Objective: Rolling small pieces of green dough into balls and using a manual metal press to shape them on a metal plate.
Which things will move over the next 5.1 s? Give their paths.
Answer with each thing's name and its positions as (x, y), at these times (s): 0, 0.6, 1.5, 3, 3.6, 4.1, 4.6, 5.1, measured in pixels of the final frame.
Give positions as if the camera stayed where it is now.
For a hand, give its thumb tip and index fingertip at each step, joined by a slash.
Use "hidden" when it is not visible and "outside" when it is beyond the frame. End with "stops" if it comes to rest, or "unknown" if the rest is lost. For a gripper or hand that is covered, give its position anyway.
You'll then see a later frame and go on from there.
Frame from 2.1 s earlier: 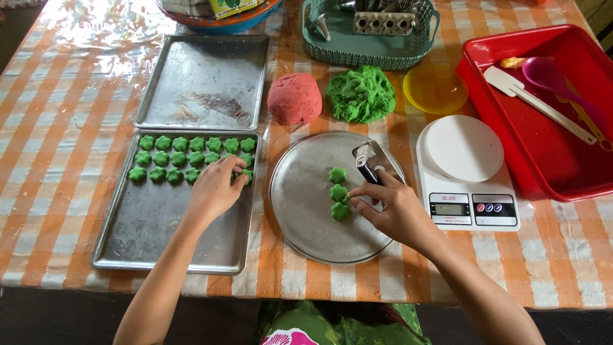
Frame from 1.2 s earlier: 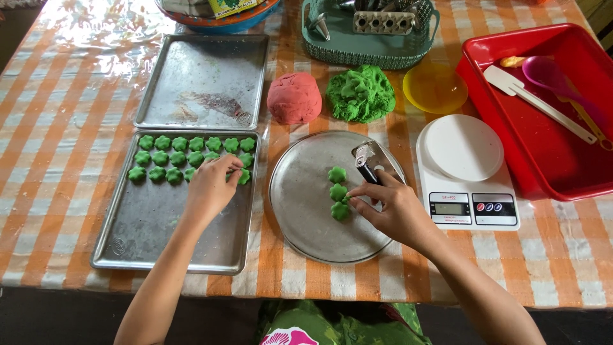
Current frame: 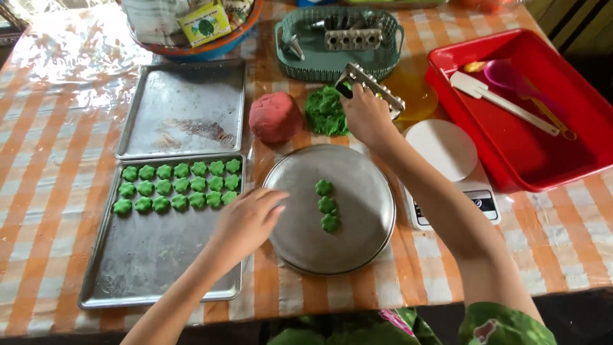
metal dough press: (370, 89) (364, 89) (369, 162) stops
green flower-shaped cookie: (324, 188) (325, 187) hidden (116, 222) (117, 228) stops
green flower-shaped cookie: (327, 205) (327, 205) (327, 205) (327, 205) (328, 210) (328, 209) (272, 197) (134, 222)
left hand: (278, 209)/(286, 198) (322, 188)/(326, 181) (144, 205)/(154, 192) (126, 230)/(115, 215) (322, 210)/(333, 205) (328, 210)/(338, 198) (265, 201)/(276, 186) (125, 222)/(126, 214)
right hand: (340, 101)/(353, 101) (339, 106)/(346, 107) (354, 178)/(340, 173) stops

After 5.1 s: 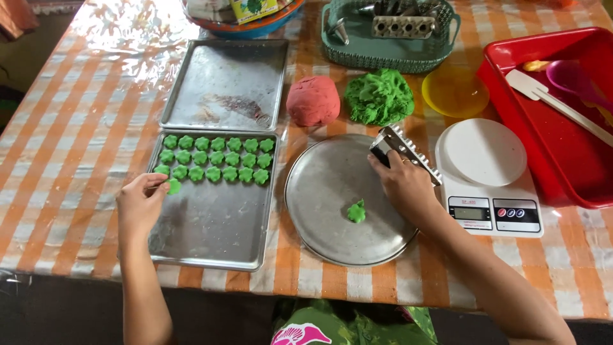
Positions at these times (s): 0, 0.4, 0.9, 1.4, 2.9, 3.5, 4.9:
green flower-shaped cookie: (356, 213) (356, 213) (356, 213) (356, 213) (356, 213) (358, 214) (194, 188)
left hand: (164, 185)/(166, 177) (165, 184)/(166, 179) (158, 196)/(151, 184) (159, 193)/(153, 182) (377, 91)/(377, 92) (352, 218)/(362, 206) (192, 187)/(192, 178)

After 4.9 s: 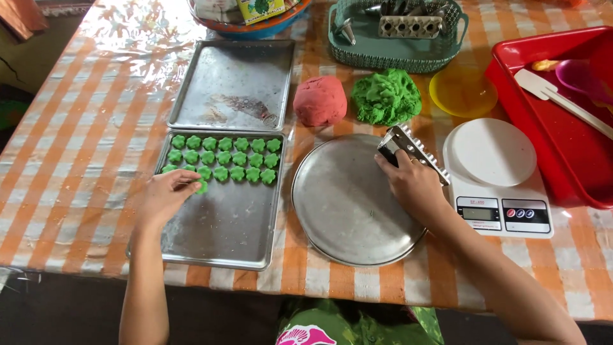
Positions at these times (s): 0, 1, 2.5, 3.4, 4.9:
metal dough press: (413, 153) (402, 127) (404, 45) stops
thin metal rod: hidden hidden (379, 68) (549, 99) (549, 99)
left hand: (199, 186)/(198, 177) (253, 182)/(250, 167) (314, 240)/(324, 213) (412, 107)/(406, 88) (408, 89)/(401, 88)
right hand: (392, 171)/(380, 163) (408, 150)/(392, 133) (383, 51)/(378, 61) (576, 122)/(575, 114) (547, 238)/(518, 217)

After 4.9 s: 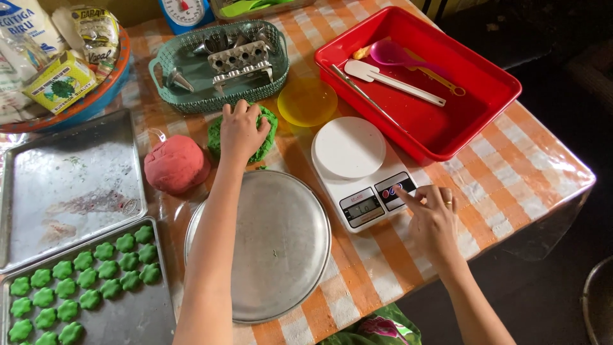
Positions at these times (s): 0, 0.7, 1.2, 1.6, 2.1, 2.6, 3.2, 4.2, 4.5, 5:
white spatula: (392, 82) (391, 80) (388, 87) (374, 50) (269, 142) (267, 152) (262, 162) (380, 98) (399, 114) (399, 114)
small lump of green dough: hidden hidden hidden hidden hidden (231, 122) (220, 124) (221, 260) (230, 244) (243, 258)
left hand: (262, 118)/(257, 119) (235, 140)/(252, 113) (230, 130)/(234, 100) (261, 126)/(242, 122) (240, 120)/(237, 121) (236, 116)/(233, 119) (229, 122)/(218, 117) (237, 254)/(241, 240) (234, 245)/(230, 218) (239, 244)/(240, 220)
right hand: (424, 201)/(397, 193) (420, 102)/(406, 82) (418, 101)/(404, 89) (400, 87)/(399, 76) (285, 159)/(276, 134) (284, 165)/(275, 144) (278, 177)/(272, 152) (385, 131)/(376, 112) (289, 176)/(260, 179) (270, 156)/(263, 157)

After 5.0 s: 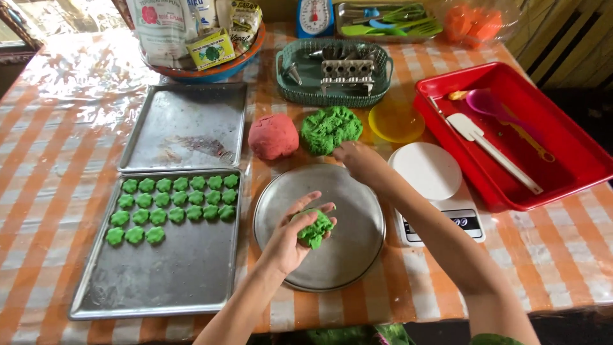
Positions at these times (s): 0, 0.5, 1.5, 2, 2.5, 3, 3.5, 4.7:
small lump of green dough: (312, 227) (301, 239) (317, 248) (333, 261) (336, 242) (339, 228) (339, 227) hidden
left hand: (315, 213)/(318, 196) (283, 202)/(297, 214) (315, 229)/(330, 228) (327, 269)/(328, 236) (340, 255)/(329, 217) (347, 266)/(339, 222) (346, 267)/(339, 224) (330, 279)/(296, 224)
right hand: (347, 158)/(342, 157) (308, 177)/(303, 146) (305, 252)/(303, 215) (347, 246)/(310, 235) (312, 243)/(312, 207) (476, 263)/(453, 230) (483, 249)/(458, 220) (329, 217)/(316, 204)

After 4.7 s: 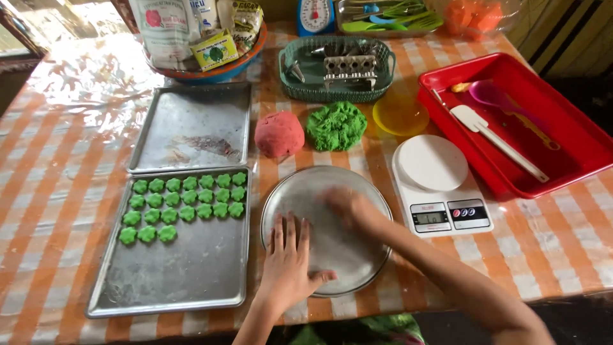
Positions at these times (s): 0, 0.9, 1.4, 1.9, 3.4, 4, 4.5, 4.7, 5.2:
small lump of green dough: hidden hidden hidden (328, 207) hidden hidden hidden (330, 234) hidden
left hand: (338, 274)/(304, 220) (342, 273)/(296, 217) (339, 269)/(296, 223) (338, 270)/(297, 218) (337, 267)/(297, 211) (326, 276)/(290, 217) (334, 284)/(293, 220) stops
right hand: (336, 212)/(323, 200) (308, 243)/(299, 208) (278, 215)/(281, 186) (287, 187)/(285, 167) (287, 255)/(284, 213) (298, 268)/(289, 229) (275, 236)/(267, 205) (328, 222)/(317, 196) (308, 244)/(297, 213)

